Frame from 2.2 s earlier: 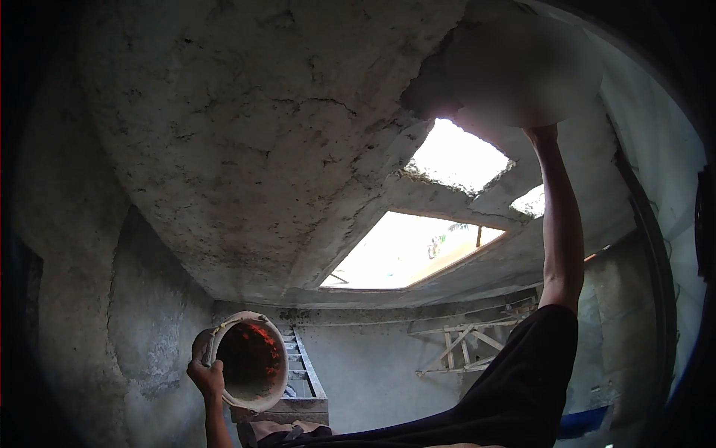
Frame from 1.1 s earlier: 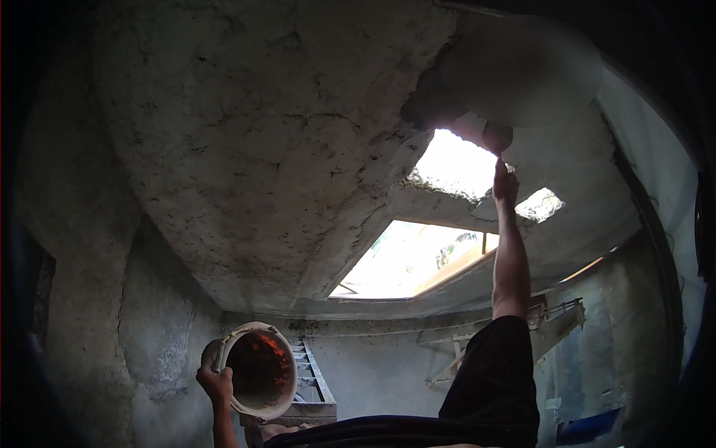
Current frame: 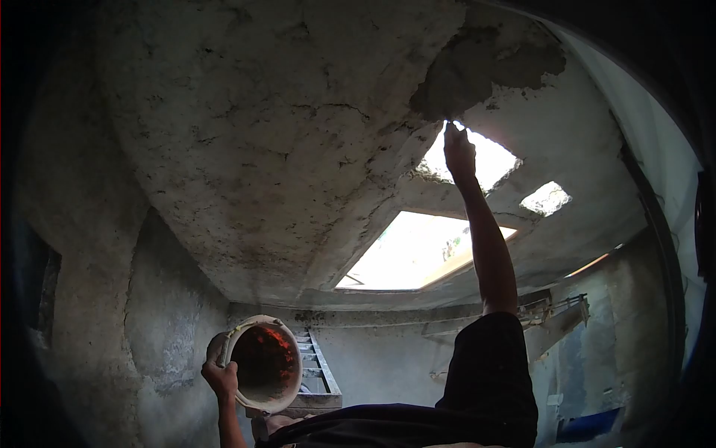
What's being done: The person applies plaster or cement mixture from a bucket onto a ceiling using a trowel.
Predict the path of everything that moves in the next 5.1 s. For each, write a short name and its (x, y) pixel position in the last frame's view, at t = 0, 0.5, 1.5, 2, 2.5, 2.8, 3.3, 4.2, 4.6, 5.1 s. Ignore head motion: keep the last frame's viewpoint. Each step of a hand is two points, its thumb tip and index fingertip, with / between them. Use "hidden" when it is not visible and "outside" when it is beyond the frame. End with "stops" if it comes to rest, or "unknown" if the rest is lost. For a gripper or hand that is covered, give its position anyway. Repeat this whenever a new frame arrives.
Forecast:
pointed metal trowel: (450, 92) (462, 93) (508, 106) (457, 113) (477, 92) (462, 118) (471, 89) (450, 88) (470, 101) (461, 108)
right hand: (445, 133)/(451, 126) (484, 141)/(490, 133) (507, 143)/(513, 141) (470, 150)/(478, 140) (480, 119)/(490, 112) (480, 151)/(493, 143) (483, 124)/(485, 113) (461, 133)/(462, 117) (485, 144)/(489, 132) (480, 142)/(483, 134)

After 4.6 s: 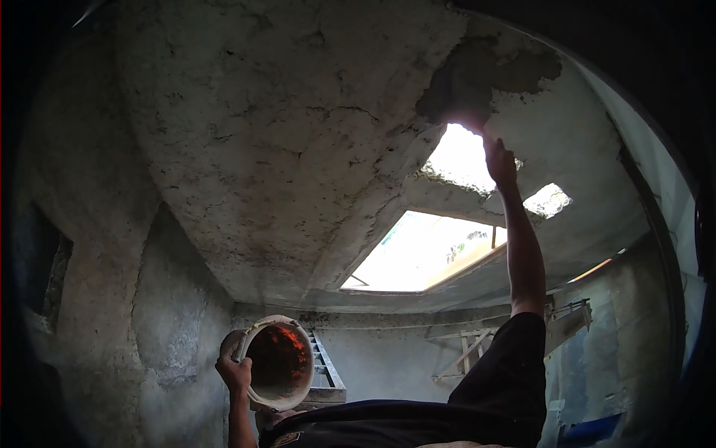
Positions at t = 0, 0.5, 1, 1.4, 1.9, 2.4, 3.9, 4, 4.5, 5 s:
cement-coated orange bucket: (272, 363) (273, 361) (270, 363) (263, 370) (262, 373) (268, 371) (258, 350) (259, 352) (266, 351) (268, 348)
pointed metal trowel: (472, 105) (464, 112) (476, 159) (417, 233) (450, 141) (403, 308) (285, 353) (279, 344) (271, 354) (273, 351)
left hand: (245, 362)/(235, 342) (247, 359)/(240, 343) (242, 366)/(234, 349) (236, 373)/(226, 356) (234, 376)/(227, 360) (241, 372)/(234, 357) (219, 355)/(214, 337) (219, 355)/(215, 338) (226, 353)/(222, 336) (239, 356)/(234, 336)
right hand: (486, 145)/(490, 134) (481, 144)/(484, 136) (481, 201)/(493, 201) (425, 262)/(427, 274) (457, 178)/(466, 180) (399, 336)/(406, 339) (327, 386)/(329, 375) (317, 378)/(317, 364) (310, 381)/(305, 365) (305, 379)/(307, 364)

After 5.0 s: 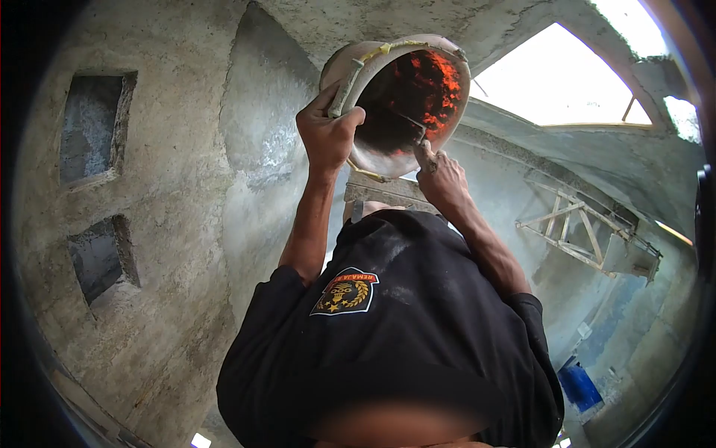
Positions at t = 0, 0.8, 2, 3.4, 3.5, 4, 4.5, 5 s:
pointed metal trowel: (394, 122) (420, 97) (412, 104) (402, 82) (403, 80) (411, 100) (405, 112) (403, 126)
left hand: (355, 113)/(352, 88) (347, 116)/(343, 93) (332, 112)/(324, 94) (330, 109)/(323, 78) (329, 110)/(323, 77) (332, 108)/(326, 72) (333, 107)/(328, 77) (331, 107)/(326, 70)
right hand: (427, 162)/(432, 145) (435, 143)/(440, 131) (436, 160)/(434, 135) (443, 147)/(435, 114) (442, 144)/(434, 111) (450, 152)/(441, 123) (451, 160)/(444, 133) (450, 171)/(438, 140)

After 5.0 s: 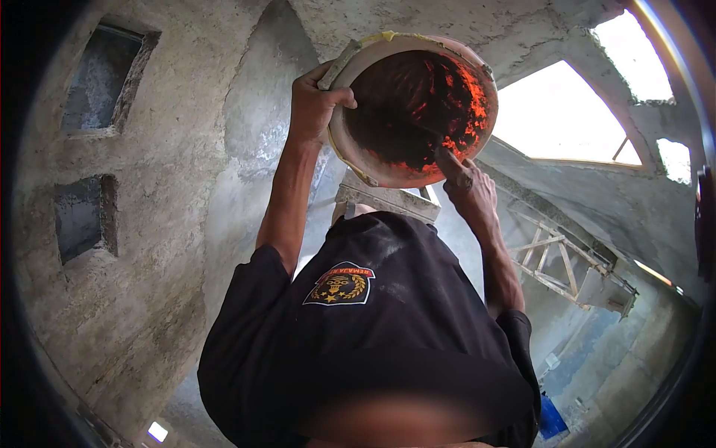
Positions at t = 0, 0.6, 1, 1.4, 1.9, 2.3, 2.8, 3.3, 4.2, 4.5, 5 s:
cement-coated orange bucket: (412, 110) (418, 116) (420, 113) (419, 113) (423, 110) (423, 109) (423, 105) (431, 109) (431, 110) (425, 114) (435, 111)
pointed metal trowel: (412, 132) (399, 124) (396, 110) (393, 113) (413, 104) (407, 107) (438, 98) (458, 102) (450, 121) (434, 124) (409, 130)
left hand: (353, 99)/(354, 65) (355, 99)/(357, 66) (355, 93)/(357, 66) (357, 97)/(360, 62) (364, 93)/(367, 61) (361, 94)/(366, 64) (366, 94)/(370, 62) (378, 99)/(381, 64) (391, 99)/(394, 68) (393, 91)/(398, 60) (400, 91)/(401, 53)
right hand: (449, 181)/(442, 149) (455, 180)/(436, 146) (443, 174)/(435, 139) (445, 170)/(433, 134) (465, 172)/(454, 136) (459, 173)/(449, 136) (462, 173)/(462, 133) (458, 174)/(467, 137) (456, 179)/(458, 150) (451, 178)/(451, 154) (432, 174)/(430, 159)

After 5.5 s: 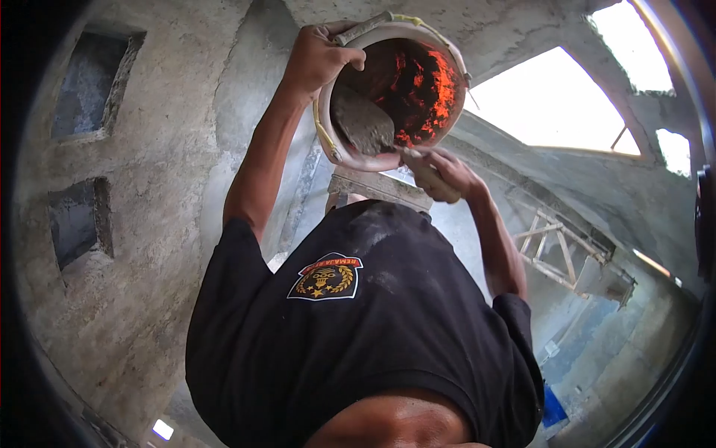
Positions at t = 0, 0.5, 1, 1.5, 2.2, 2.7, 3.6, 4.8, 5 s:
cement-coated orange bucket: (392, 93) (342, 87) (344, 117) (334, 111) (349, 103) (361, 95) (362, 96) (366, 99) (371, 98)
pointed metal trowel: (365, 124) (541, 85) hidden hidden hidden hidden hidden hidden hidden
left hand: (361, 59)/(369, 37) (311, 82)/(303, 65) (302, 117)/(298, 101) (296, 121)/(288, 98) (307, 109)/(302, 89) (318, 103)/(314, 86) (317, 99)/(315, 80) (327, 97)/(324, 79) (332, 95)/(330, 78)
right hand: (424, 156)/(410, 158) (545, 147)/(529, 129) unknown

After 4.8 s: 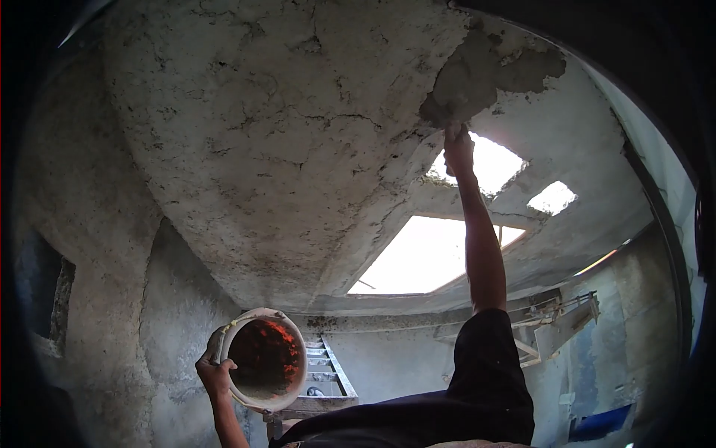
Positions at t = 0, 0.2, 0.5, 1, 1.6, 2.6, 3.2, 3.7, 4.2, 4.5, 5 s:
pointed metal trowel: (452, 92) (446, 105) (461, 112) (451, 103) (477, 80) (466, 76) (461, 81) (475, 69) (489, 94) (467, 93) (477, 79)
right hand: (448, 124)/(456, 123) (445, 145)/(453, 145) (466, 162)/(470, 159) (460, 151)/(461, 143) (483, 122)/(481, 112) (453, 105)/(464, 112) (447, 111)/(457, 115) (464, 96)/(475, 104) (470, 126)/(475, 119) (448, 117)/(445, 121) (454, 106)/(468, 108)

